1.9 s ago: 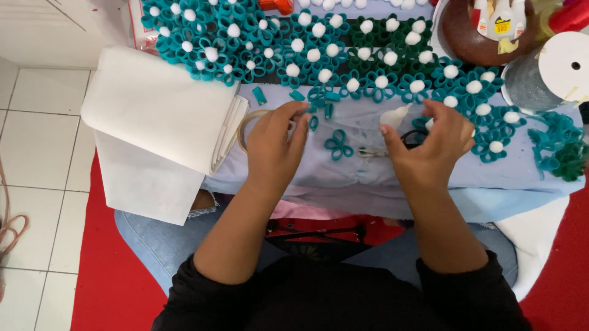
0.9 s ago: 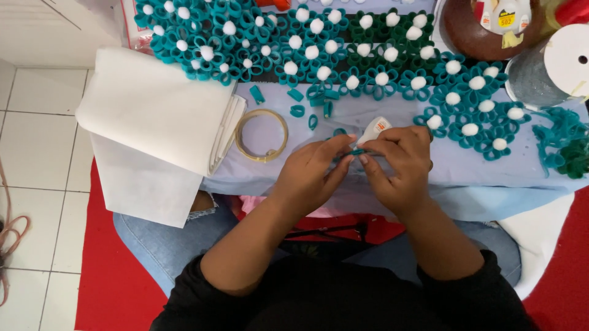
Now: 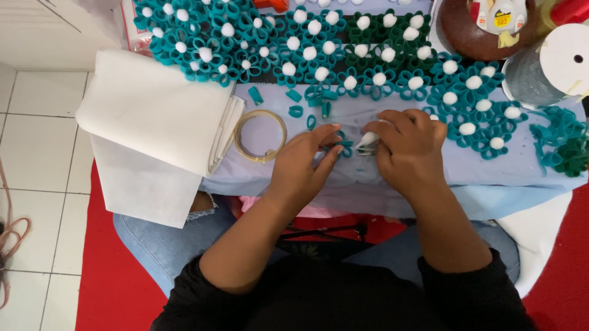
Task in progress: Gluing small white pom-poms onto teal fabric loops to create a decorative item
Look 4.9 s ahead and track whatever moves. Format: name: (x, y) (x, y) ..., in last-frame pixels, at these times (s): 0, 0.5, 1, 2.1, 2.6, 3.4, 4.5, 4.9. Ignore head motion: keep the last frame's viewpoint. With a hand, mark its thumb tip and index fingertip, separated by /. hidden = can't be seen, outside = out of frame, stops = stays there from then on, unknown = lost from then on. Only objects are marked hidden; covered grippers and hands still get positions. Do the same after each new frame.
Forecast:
white glue bottle: (370, 139) (394, 122) (404, 129) (401, 137) (390, 146) (388, 147) (391, 110) (394, 114)
single teal fabric loop: (341, 139) (338, 135) (348, 144) (352, 147) (344, 143) (345, 143) (342, 141) (338, 139)
left hand: (339, 148)/(337, 126) (333, 141)/(328, 119) (340, 153)/(342, 142) (343, 147)/(349, 134) (336, 149)/(328, 113) (336, 149)/(331, 117) stops
right hand: (385, 135)/(364, 127) (385, 136)/(399, 118) (422, 123)/(415, 125) (416, 132)/(407, 136) (394, 148)/(397, 143) (391, 145)/(392, 147) (388, 113)/(402, 117) (386, 126)/(405, 122)

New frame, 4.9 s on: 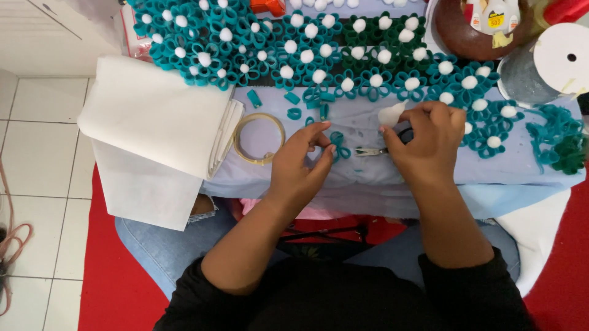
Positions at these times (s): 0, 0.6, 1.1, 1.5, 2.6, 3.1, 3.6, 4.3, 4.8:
single teal fabric loop: (336, 140) (338, 140) (351, 148) (354, 135) (350, 144) hidden hidden hidden hidden
left hand: (332, 145)/(328, 122) (338, 149)/(333, 131) (345, 156)/(350, 143) (336, 149)/(337, 131) (338, 164)/(338, 122) (336, 161)/(343, 122) stops
right hand: (384, 127)/(402, 122) (349, 156)/(352, 158) (352, 148)/(352, 143) (365, 132)/(365, 133) (363, 135)/(356, 136) (365, 135)/(357, 141) (355, 142)/(354, 136) (357, 139)/(352, 135) (363, 143)/(358, 133)

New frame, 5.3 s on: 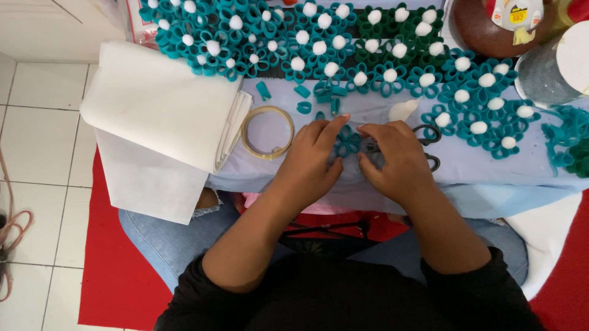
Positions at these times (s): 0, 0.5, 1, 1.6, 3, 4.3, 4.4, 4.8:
right hand: (359, 149)/(358, 128) (357, 148)/(357, 125) (359, 147)/(347, 115) (356, 149)/(343, 118) (357, 148)/(352, 116) (355, 149)/(347, 113) stops

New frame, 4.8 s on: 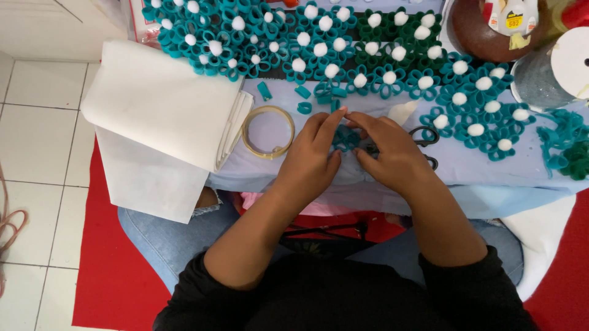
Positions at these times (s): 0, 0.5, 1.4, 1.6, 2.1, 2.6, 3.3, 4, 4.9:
white glue bottle: (401, 113) (401, 113) (401, 113) (401, 113) (401, 113) (401, 113) (401, 113) (401, 113) (456, 92)
black-handled scissors: (420, 144) (420, 144) (402, 147) (402, 151) (408, 168) (439, 6) (413, 2) (340, 135) (357, 144)
small white pom-pom: hidden hidden hidden hidden hidden hidden hidden (378, 86) (402, 111)
left hand: (337, 149)/(344, 105) (328, 149)/(341, 105) (324, 151)/(346, 123) (327, 149)/(346, 125) (330, 147)/(350, 130) (331, 149)/(349, 132) (337, 145)/(346, 127) (358, 173)/(330, 118) (362, 175)/(341, 126)
right hand: (354, 148)/(348, 112) (379, 145)/(374, 122) (424, 168)/(418, 133) (423, 172)/(415, 135) (431, 189)/(419, 150) (448, 17)/outside (419, 30)/outside (390, 118)/(432, 99) (441, 102)/(454, 88)

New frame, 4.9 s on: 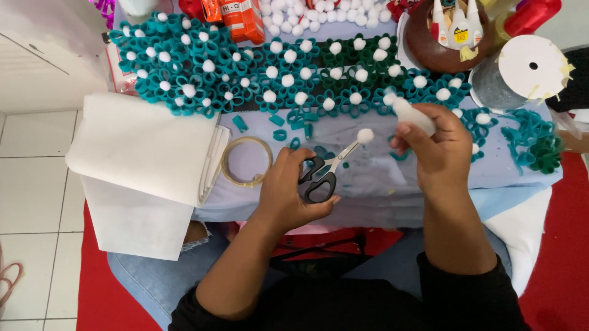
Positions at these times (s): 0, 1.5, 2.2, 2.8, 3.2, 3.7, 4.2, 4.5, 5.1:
white glue bottle: (411, 115) (411, 146) (418, 141) (416, 142) (430, 119) (388, 120) (366, 121) (365, 124) (362, 128)
small white pom-pom: (365, 136) (368, 138) (370, 140) (368, 139) (368, 137) (363, 131) (357, 129) (354, 127) (350, 124)
right hand: (401, 124)/(411, 110) (410, 145)/(408, 139) (420, 140)/(416, 133) (419, 141)/(413, 135) (446, 111)/(431, 113) (385, 128)/(399, 123) (366, 138)/(374, 136) (365, 139)/(373, 134) (361, 140)/(373, 135)

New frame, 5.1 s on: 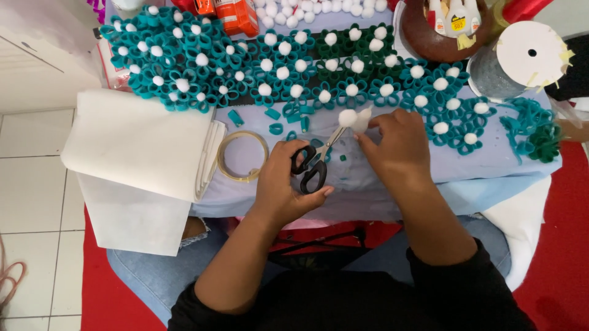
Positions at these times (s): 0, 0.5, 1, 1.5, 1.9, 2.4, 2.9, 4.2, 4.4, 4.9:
black-handled scissors: (319, 156) (328, 163) (338, 159) (360, 148) (339, 155) stops
teal fabric loop flower: (316, 146) (316, 146) (316, 146) (316, 146) (305, 156) (305, 156) stops
small white pom-pom: (347, 118) (348, 127) (359, 121) (325, 135) (306, 150) stops
left hand: (332, 185)/(306, 144) (343, 200)/(313, 146) (349, 206)/(323, 143) (303, 167)/(292, 156) (281, 151)/(293, 144) (280, 151)/(296, 145) (281, 151)/(296, 146) (296, 150)/(301, 147) (296, 161)/(303, 151) (301, 156)/(295, 151)
right hand: (358, 134)/(371, 128) (322, 204)/(316, 144) (327, 182)/(325, 144) (346, 150)/(352, 129) (340, 156)/(341, 148) (339, 158)/(340, 152) (341, 159)/(342, 152) (357, 167)/(345, 146) (362, 171)/(350, 143) (359, 174)/(347, 146)

